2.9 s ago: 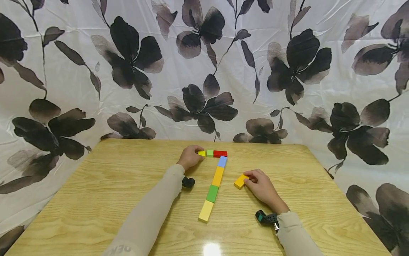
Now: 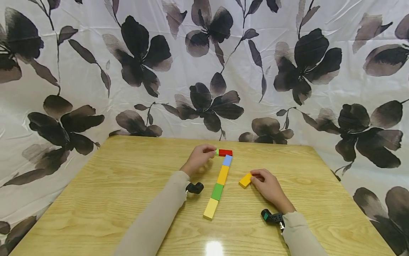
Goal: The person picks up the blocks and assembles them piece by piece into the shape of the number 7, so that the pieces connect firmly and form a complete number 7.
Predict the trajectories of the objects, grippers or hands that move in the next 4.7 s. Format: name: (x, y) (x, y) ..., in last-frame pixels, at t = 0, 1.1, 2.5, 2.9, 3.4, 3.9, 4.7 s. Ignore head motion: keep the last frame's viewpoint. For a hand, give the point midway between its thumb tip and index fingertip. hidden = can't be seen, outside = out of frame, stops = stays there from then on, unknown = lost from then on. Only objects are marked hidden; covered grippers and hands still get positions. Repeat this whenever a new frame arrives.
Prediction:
orange rectangular block: (246, 180) (246, 180) (248, 179) (248, 180) (236, 168) (221, 157) (206, 154)
left hand: (209, 150) (235, 167) (241, 183) (239, 181) (229, 168) (215, 157) (200, 155)
right hand: (244, 173) (247, 172) (247, 172) (248, 172) (243, 173) (233, 174) (223, 174)

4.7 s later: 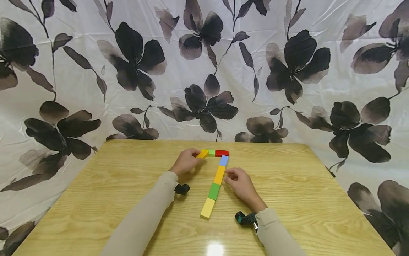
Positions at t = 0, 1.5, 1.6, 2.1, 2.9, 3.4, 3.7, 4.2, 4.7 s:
orange rectangular block: (202, 154) (195, 151) (194, 151) (192, 151) (195, 152) stops
left hand: (197, 156) (188, 151) stops
right hand: (219, 174) (215, 175) (215, 175) (215, 176) (214, 177) (211, 180) stops

